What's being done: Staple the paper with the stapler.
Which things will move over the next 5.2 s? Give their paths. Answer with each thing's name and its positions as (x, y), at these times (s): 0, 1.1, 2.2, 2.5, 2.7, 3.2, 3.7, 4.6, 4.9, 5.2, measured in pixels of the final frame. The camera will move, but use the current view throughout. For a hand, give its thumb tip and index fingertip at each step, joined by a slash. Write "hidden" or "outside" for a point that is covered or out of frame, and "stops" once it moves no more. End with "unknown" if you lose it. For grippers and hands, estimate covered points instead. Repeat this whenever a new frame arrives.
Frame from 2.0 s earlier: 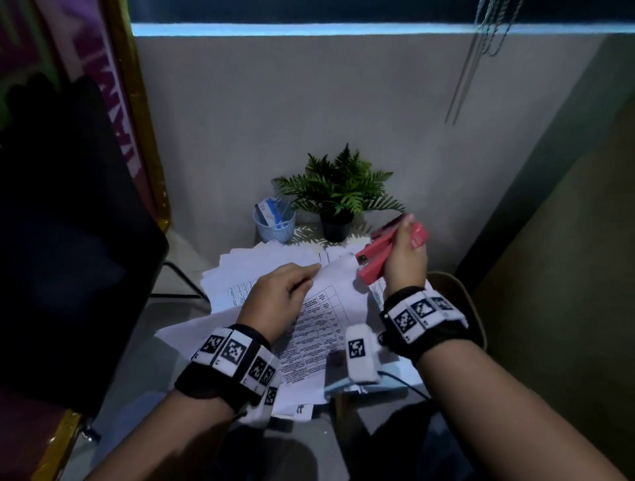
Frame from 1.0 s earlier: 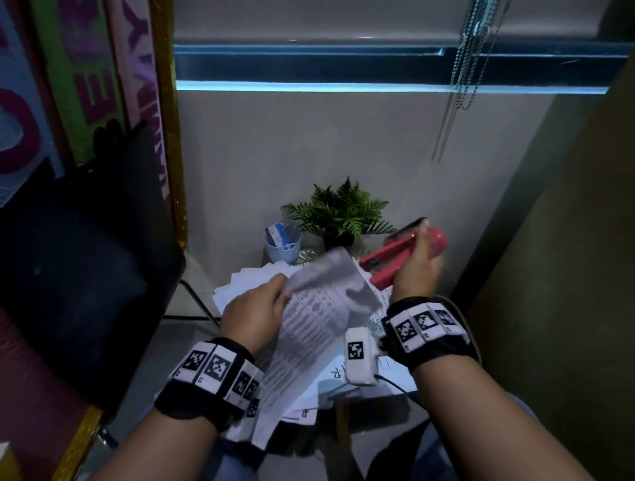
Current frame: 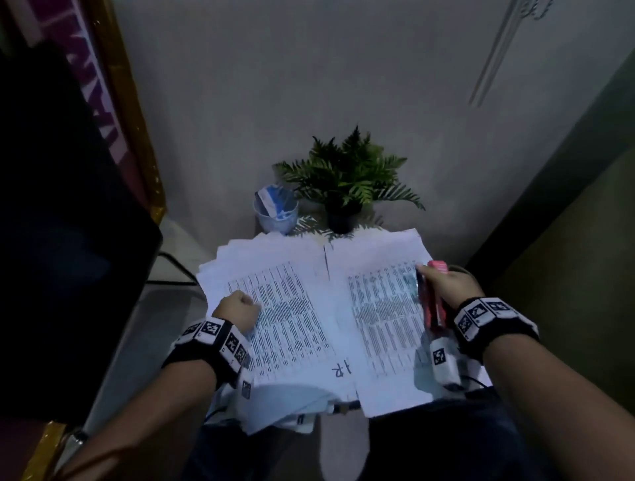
pink stapler: (435, 296) (368, 305) (376, 315) (350, 303) (340, 300) (329, 286) (326, 282) (325, 289) (314, 301) (302, 302)
set of printed sheets marked HR: (283, 317) (272, 311) (332, 359) (334, 369) (339, 375) (345, 378) (347, 375) (341, 371) (337, 377) (333, 381)
left hand: (257, 303)/(251, 306) (214, 275)/(216, 269) (275, 324)/(251, 285) (310, 325)/(314, 299) (315, 330)/(313, 301) (323, 330)/(315, 291) (323, 329)/(318, 288) (284, 330)/(292, 301) stops
right hand: (415, 265)/(419, 281) (357, 272)/(361, 298) (349, 290)/(370, 297) (340, 306)/(354, 292) (340, 304)/(347, 292) (331, 292)/(338, 280) (325, 286)/(327, 265) (325, 293)/(323, 270) (314, 307)/(311, 281) (301, 306)/(300, 282)

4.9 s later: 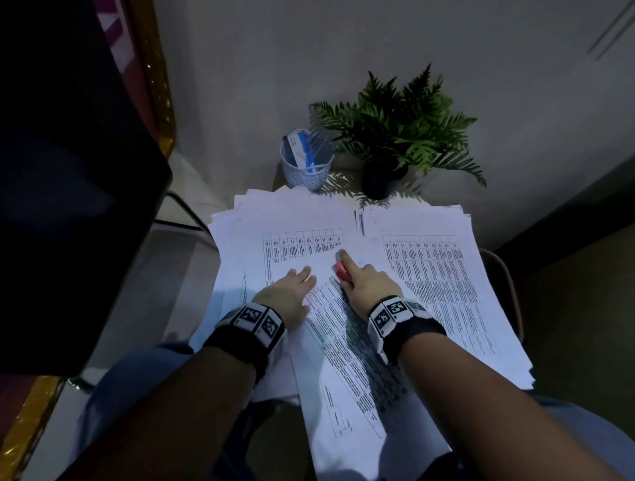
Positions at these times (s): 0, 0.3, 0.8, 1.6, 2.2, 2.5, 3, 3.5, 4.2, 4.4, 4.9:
pink stapler: (342, 273) (328, 272) (327, 271) (329, 268) (399, 270) (433, 268) (490, 323) stops
set of printed sheets marked HR: (357, 357) (352, 360) (355, 359) (358, 352) (365, 344) (365, 344) (346, 342) (361, 362) (373, 348) (415, 350) (380, 349)
left hand: (308, 304)/(316, 271) (308, 305)/(316, 273) (308, 305)/(316, 273) (308, 306)/(316, 273) (311, 291)/(302, 257) (303, 285)/(295, 261) (311, 296)/(325, 285) (353, 273)/(354, 276) (359, 265)/(357, 254) (373, 271)/(362, 298) (354, 265)/(339, 254)
right hand: (341, 279)/(339, 250) (326, 276)/(327, 249) (325, 275)/(327, 248) (326, 271)/(327, 249) (395, 271)/(397, 252) (424, 265)/(443, 247) (366, 257)/(367, 273) (379, 276)/(383, 288) (400, 272)/(398, 280) (394, 272)/(395, 278) (445, 255)/(443, 258)

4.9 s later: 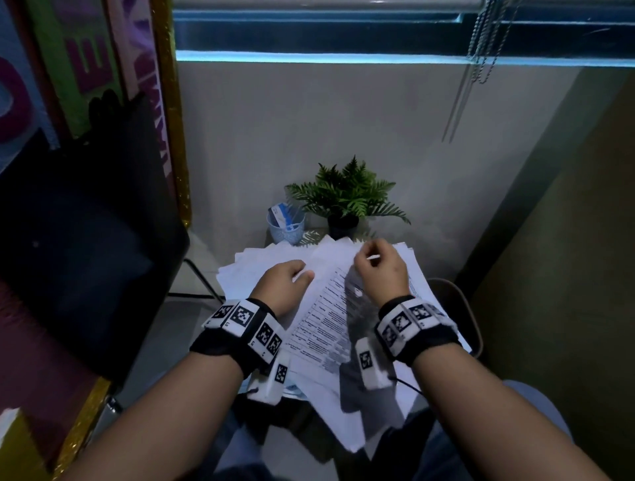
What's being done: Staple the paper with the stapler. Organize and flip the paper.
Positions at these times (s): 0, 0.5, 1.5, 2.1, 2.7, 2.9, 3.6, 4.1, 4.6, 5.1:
set of printed sheets marked HR: (337, 327) (342, 311) (349, 298) (343, 305) (336, 315) (332, 311) (332, 278) (326, 246) (319, 244) (314, 263)
left hand: (310, 269)/(304, 269) (290, 258)/(291, 276) (299, 263)/(300, 269) (303, 282)/(306, 285) (301, 283)/(305, 285) (285, 278)/(285, 278) (294, 232)/(290, 232) (276, 214)/(226, 189) (273, 230)/(262, 224) (274, 260)/(258, 245)
right hand: (361, 255)/(360, 256) (487, 241)/(482, 237) (298, 302)/(303, 308) (312, 296)/(313, 298) (332, 269)/(332, 272) (379, 282)/(381, 280) (398, 249)/(395, 217) (371, 221)/(374, 215) (362, 231)/(367, 217) (357, 240)/(366, 227)

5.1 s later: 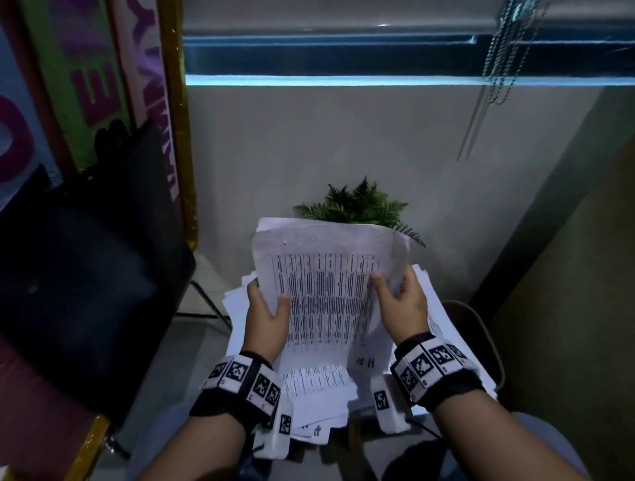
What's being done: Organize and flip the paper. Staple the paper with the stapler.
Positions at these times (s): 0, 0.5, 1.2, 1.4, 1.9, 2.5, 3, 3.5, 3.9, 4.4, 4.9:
pink stapler: (412, 329) (412, 329) (412, 329) (412, 329) (412, 329) (412, 329) (412, 329) (405, 315) (419, 278) (416, 280) (423, 284)
set of printed sheets marked HR: (327, 296) (330, 288) (325, 313) (330, 303) (325, 302) (317, 308) (323, 348) (328, 339) (327, 337) (330, 350) (326, 367)
left hand: (284, 291)/(268, 275) (298, 266)/(296, 261) (254, 313)/(226, 284) (256, 300)/(239, 288) (251, 300)/(242, 284) (238, 288)/(228, 280) (333, 291)/(343, 276) (329, 294)/(340, 277) (331, 295)/(344, 279) (337, 298)/(355, 277) (353, 313)/(358, 278)
right hand: (374, 271)/(382, 256) (369, 260)/(391, 200) (388, 297)/(402, 279) (391, 282)/(403, 277) (387, 291)/(397, 282) (395, 285)/(393, 288) (370, 309)/(369, 312) (393, 328)/(412, 320) (412, 273)/(425, 272) (419, 248)/(410, 256) (422, 244)/(402, 263)

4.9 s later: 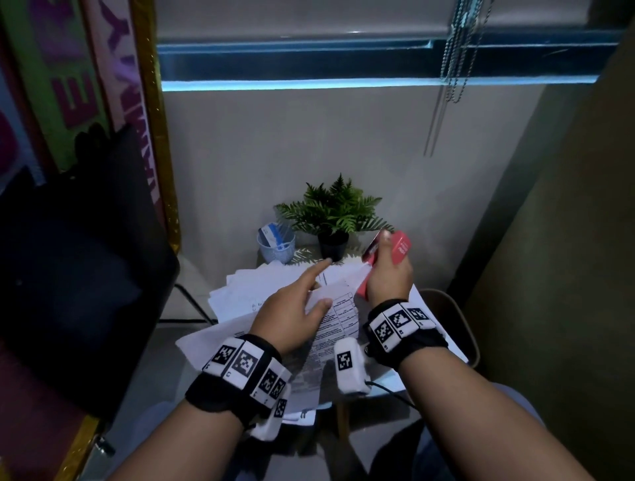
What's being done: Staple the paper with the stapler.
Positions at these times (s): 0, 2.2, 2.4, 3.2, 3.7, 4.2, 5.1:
pink stapler: (382, 258) (351, 326) (355, 326) (346, 285) (363, 306) (329, 304) (319, 292)
set of printed sheets marked HR: (303, 342) (370, 299) stops
set of printed sheets: (248, 293) (292, 336) (290, 334) (298, 300) (339, 363) (339, 376) (344, 371)
left hand: (328, 295)/(331, 264) (251, 331)/(216, 322) (230, 323)/(226, 319) (230, 278)/(230, 274) (272, 330)/(260, 302) (314, 346)/(309, 316) (324, 339)/(315, 302)
right hand: (388, 229)/(372, 249) (340, 321)/(350, 336) (345, 319)/(355, 335) (343, 266)/(338, 283) (347, 299)/(364, 308) (337, 319)/(342, 309) (324, 307)/(330, 289)

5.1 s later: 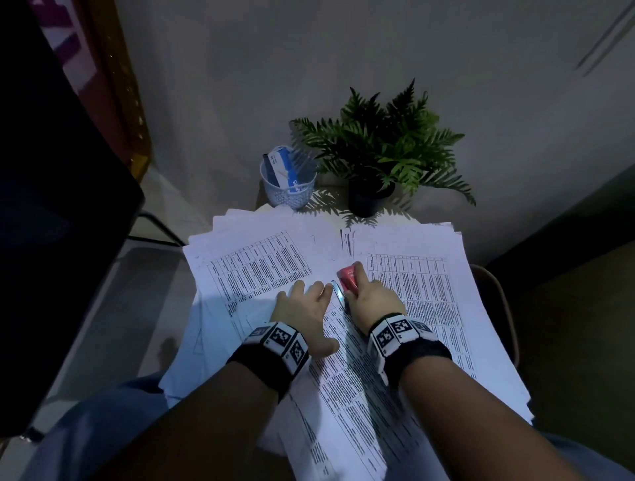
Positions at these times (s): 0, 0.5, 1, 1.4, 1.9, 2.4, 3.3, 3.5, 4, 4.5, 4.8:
pink stapler: (348, 284) (351, 282) (350, 281) (345, 284) (320, 308) (309, 302) (319, 306) (377, 300) (411, 313) (458, 331) (458, 331)
set of printed sheets: (362, 392) (362, 386) (364, 382) (358, 381) (353, 394) (355, 393) (353, 389) (354, 379) (346, 349) (336, 359) (350, 393)
left hand: (340, 336)/(332, 277) (338, 336)/(331, 277) (341, 335)/(332, 278) (309, 332)/(314, 287) (294, 332)/(294, 298) (293, 332)/(296, 299) (295, 329)/(295, 303) (289, 320)/(275, 292) (281, 301)/(288, 275) (288, 333)/(309, 313) (313, 347)/(326, 335)
right hand: (345, 288)/(356, 260) (348, 285)/(357, 260) (349, 284)/(357, 266) (344, 289)/(354, 263) (319, 314)/(323, 280) (308, 307)/(316, 275) (319, 311)/(323, 282) (377, 307)/(381, 285) (386, 274)/(398, 267) (320, 303)/(321, 304) (339, 325)/(335, 318)

